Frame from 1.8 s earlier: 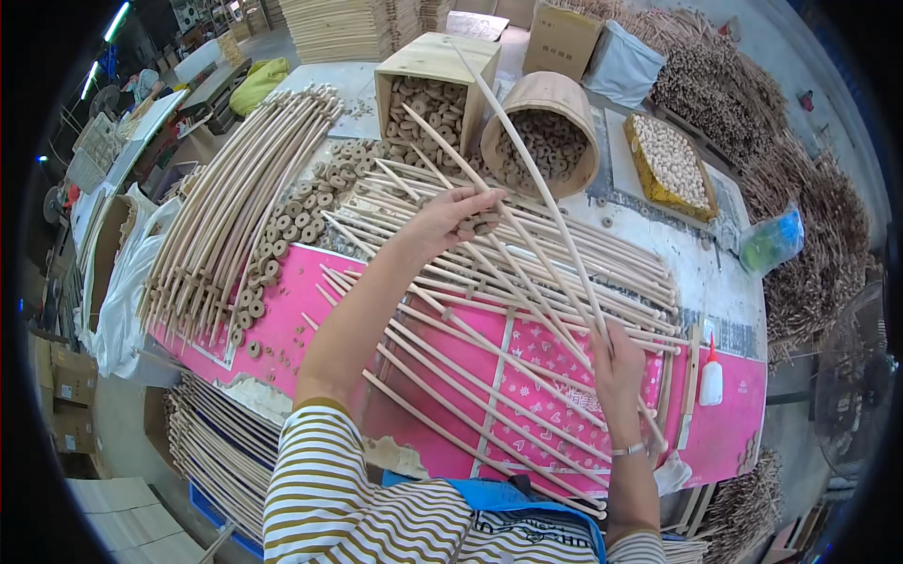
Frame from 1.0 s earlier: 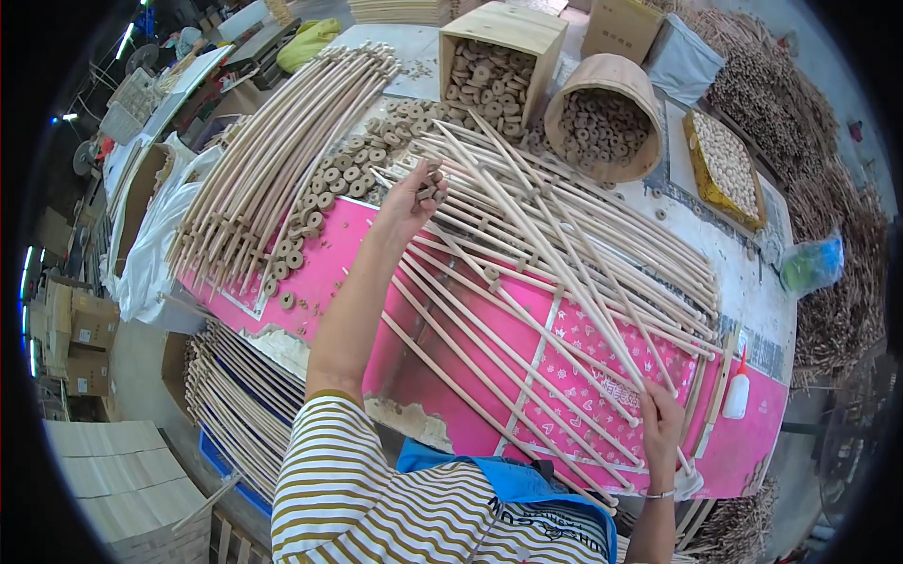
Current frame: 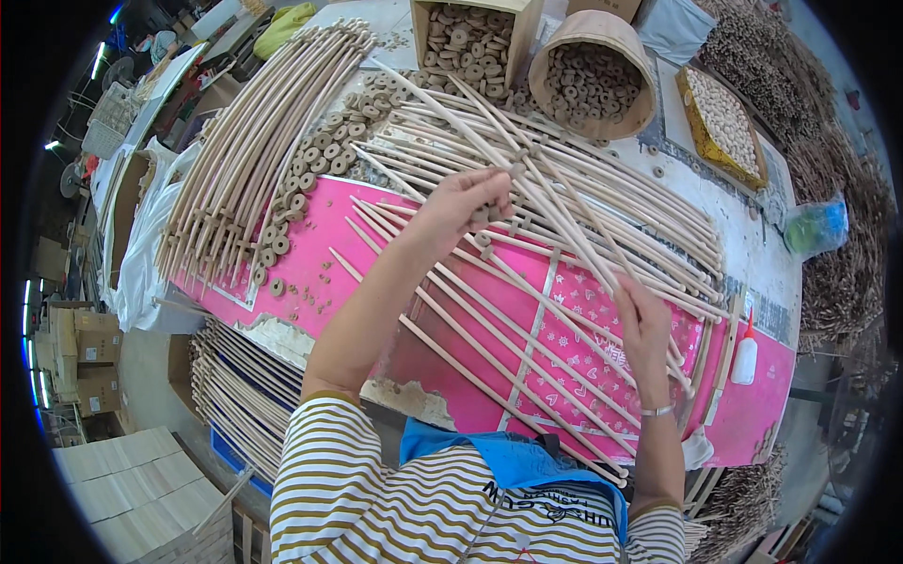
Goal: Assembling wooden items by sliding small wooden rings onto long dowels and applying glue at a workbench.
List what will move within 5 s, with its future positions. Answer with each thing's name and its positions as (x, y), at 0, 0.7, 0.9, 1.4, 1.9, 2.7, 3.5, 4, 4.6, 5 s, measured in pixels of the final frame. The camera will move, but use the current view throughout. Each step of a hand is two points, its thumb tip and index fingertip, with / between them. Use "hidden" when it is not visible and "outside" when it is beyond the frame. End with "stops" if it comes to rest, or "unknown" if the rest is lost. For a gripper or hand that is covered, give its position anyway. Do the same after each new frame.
handful of small wooden rings: (484, 216) (422, 198) (405, 194) (337, 257) (340, 266) (353, 215) (380, 210) (396, 208) (388, 201) (407, 209)
long ball-tipped wooden dowel: (547, 209) (555, 227) (555, 227) (555, 227) (555, 227) hidden hidden hidden hidden hidden
long ball-tipped wooden dowel: (498, 262) (498, 262) (536, 238) (526, 246) (526, 246) hidden hidden hidden hidden hidden
long ball-tipped wooden dowel: hidden (521, 295) (521, 295) (521, 295) (482, 322) (484, 235) (511, 167) (524, 238) (481, 295) (480, 274)
long ball-tipped wooden dowel: hidden (500, 318) (500, 318) (500, 318) (479, 315) (502, 298) (529, 141) (550, 223) (500, 300) (502, 293)
left hand: (496, 176)/(508, 173) (473, 224)/(478, 219) (418, 190)/(423, 186) (337, 235)/(345, 231) (336, 244)/(344, 239) (360, 198)/(362, 191) (475, 216)/(482, 196) (380, 189)/(395, 182) (378, 182)/(384, 174) (406, 192)/(413, 183)
right hand: (624, 294)/(623, 280) (579, 331)/(581, 316) (610, 298)/(615, 284) (541, 373)/(564, 319) (544, 371)/(555, 360) (593, 377)/(583, 365) (608, 290)/(604, 278) (616, 349)/(604, 332) (586, 389)/(579, 380) (581, 371)/(573, 360)

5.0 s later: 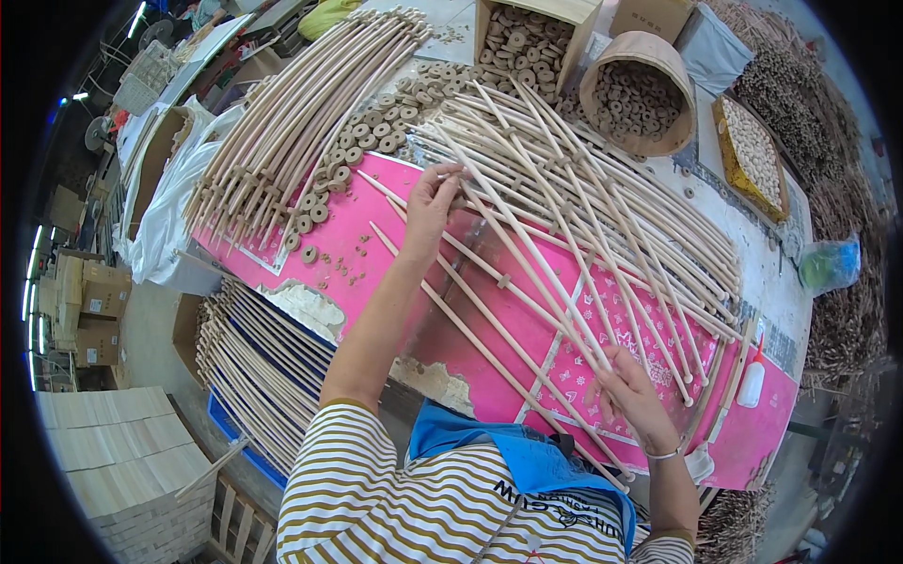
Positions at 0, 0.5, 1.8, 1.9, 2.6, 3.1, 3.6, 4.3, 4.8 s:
handful of small wooden rings: (451, 195) (457, 199) (432, 198) (432, 194) (421, 210) (365, 211) (359, 182) (377, 182) (385, 183)
long ball-tipped wooden dowel: (536, 254) (600, 213) hidden hidden hidden hidden hidden hidden hidden
long ball-tipped wooden dowel: (536, 286) (617, 192) (565, 299) (566, 295) (609, 241) hidden hidden hidden hidden
long ball-tipped wooden dowel: (508, 338) (508, 338) (508, 338) (508, 338) (508, 338) (493, 337) (523, 288) (522, 282) (532, 269)
long ball-tipped wooden dowel: (488, 354) (488, 354) (488, 354) (488, 354) (488, 354) (481, 339) (505, 291) (497, 301) (500, 290)
left hand: (453, 178)/(461, 171) (433, 163)/(465, 170) (424, 146)/(467, 176) (416, 137)/(476, 165) (405, 168)/(445, 172) (355, 179)/(369, 168) (342, 160)/(354, 151) (360, 153)/(371, 146) (371, 155)/(383, 148)
right hand: (603, 370)/(596, 359) (666, 310)/(666, 291) (625, 365)/(616, 346) (620, 352)/(611, 333) (559, 366)/(575, 336) (527, 391)/(539, 381) (565, 374)/(564, 365) (569, 387)/(573, 378) (569, 381)/(574, 370)

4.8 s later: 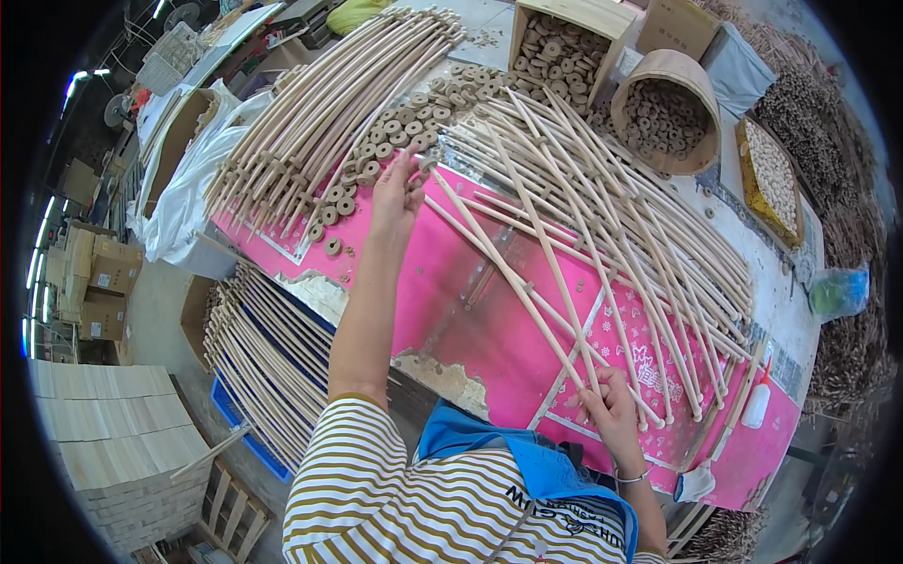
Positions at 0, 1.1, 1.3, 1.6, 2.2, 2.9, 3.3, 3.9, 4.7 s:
handful of small wooden rings: (416, 180) (444, 197) (446, 193) (448, 199) (535, 283) hidden hidden hidden hidden
long ball-tipped wooden dowel: (559, 278) (586, 296) (579, 310) (576, 317) (560, 285) (561, 338) (561, 338) hidden hidden
long ball-tipped wooden dowel: (525, 296) (617, 255) hidden hidden hidden hidden hidden hidden hidden
bunch of ringed wooden dowels: hidden hidden hidden hidden (635, 273) (635, 273) (635, 273) (638, 311) (594, 360)
left hand: (405, 152)/(416, 146) (431, 163)/(459, 163) (431, 155)/(466, 160) (443, 161)/(473, 167) (552, 238)/(574, 244) (644, 119)/(645, 133) (664, 230)/(675, 218) (620, 266)/(640, 243) (560, 363)/(593, 339)
right hand: (584, 391)/(590, 380) (631, 381)/(631, 360) (627, 383)/(626, 362) (623, 385)/(622, 365) (590, 313)/(590, 292) (591, 372)/(615, 334) (603, 369)/(619, 337) (606, 365)/(633, 338) (614, 413)/(628, 404)

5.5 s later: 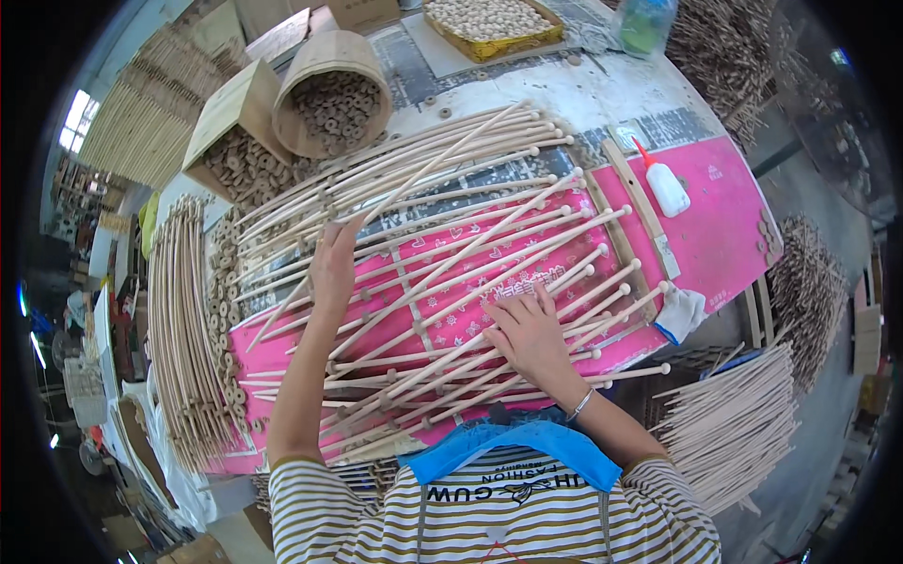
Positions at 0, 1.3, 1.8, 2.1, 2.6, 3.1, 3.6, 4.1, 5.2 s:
bunch of ringed wooden dowels: (473, 360) (463, 342) (471, 330) (474, 338) (457, 298) (461, 334) (447, 360) (458, 347) (483, 314)
left hand: (348, 246)/(359, 220) (419, 234)/(430, 201) (410, 204)/(413, 161) (435, 371)/(434, 303) (402, 331)/(407, 279) (403, 355)/(425, 331) (385, 292)/(397, 248) (366, 271)/(380, 249) (388, 224)/(394, 225)
right hand: (488, 331)/(491, 307) (490, 313)/(489, 300) (486, 312)/(485, 299) (481, 322)/(473, 292) (499, 251)/(496, 234) (525, 336)/(521, 318) (521, 305)/(515, 280) (516, 303)/(511, 281) (501, 220)/(493, 196)

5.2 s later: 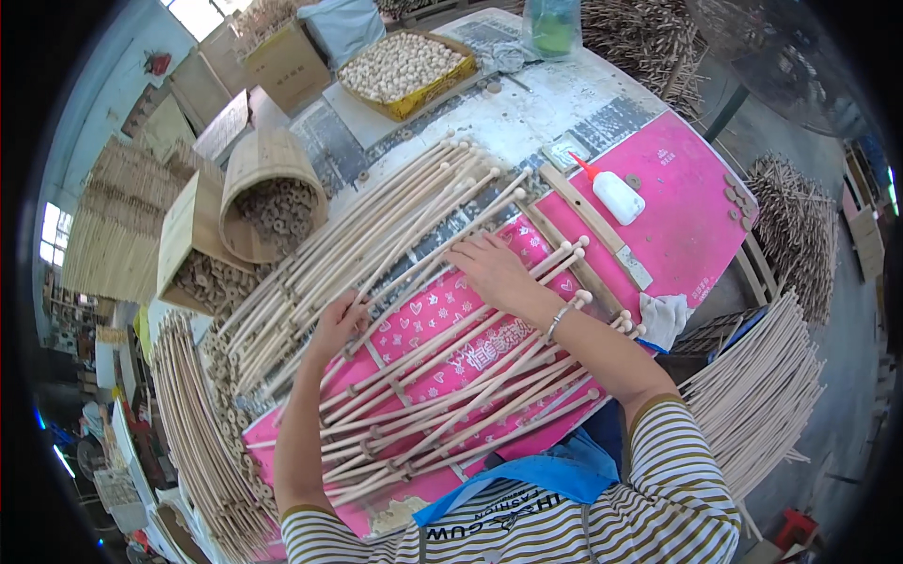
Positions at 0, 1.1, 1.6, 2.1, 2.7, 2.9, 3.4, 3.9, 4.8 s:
bunch of ringed wooden dowels: (451, 395) (451, 395) (451, 395) (451, 395) (451, 395) (451, 395) (456, 399) (468, 403) (461, 408)
left hand: (360, 308)/(367, 307) (403, 302)/(405, 276) (375, 294)/(375, 265) (377, 287)/(393, 267) (392, 284)/(406, 265) (388, 290)/(402, 271) (420, 368)/(418, 332) (386, 367)/(392, 344) (395, 369)/(410, 336)
right hand: (464, 280)/(450, 259) (475, 279)/(468, 273) (499, 265)/(488, 253) (490, 265)/(472, 248) (498, 247)/(496, 242) (525, 222)/(521, 218) (558, 295)/(554, 282) (545, 345)/(536, 338) (550, 348)/(541, 342)

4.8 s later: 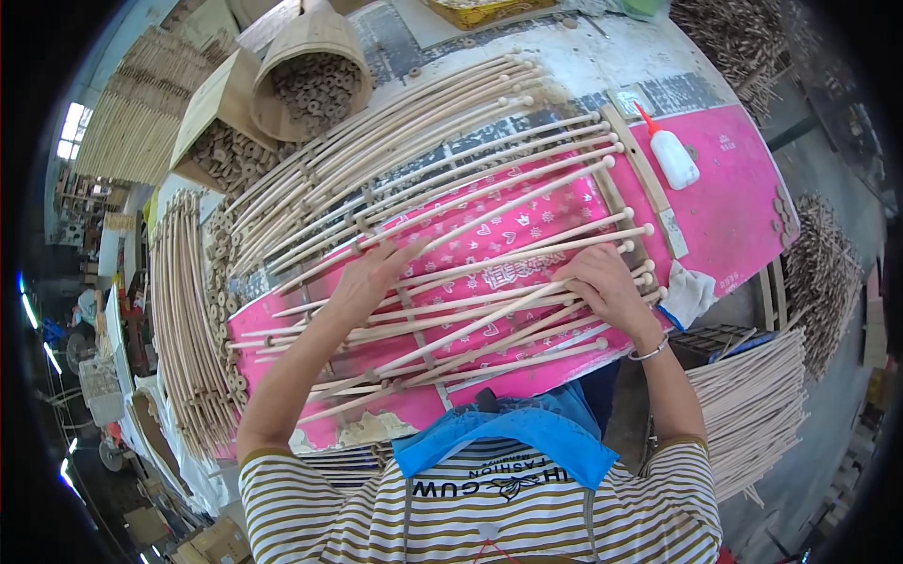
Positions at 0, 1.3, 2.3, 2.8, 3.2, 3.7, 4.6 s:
bunch of ringed wooden dowels: (466, 324) (482, 324) (480, 328) (467, 339) (470, 359) (476, 349) (471, 346)
left hand: (401, 271)/(426, 238) (424, 251)/(455, 223) (458, 254)/(475, 225) (420, 301)/(435, 275) (373, 277)/(395, 239) (428, 268)/(450, 238) (451, 318)/(451, 273)
right hand: (570, 286)/(563, 277) (575, 269)/(571, 262) (584, 257)/(579, 250) (525, 314)/(526, 282) (501, 360)/(490, 339) (496, 358)/(488, 335) (489, 321)/(490, 307)

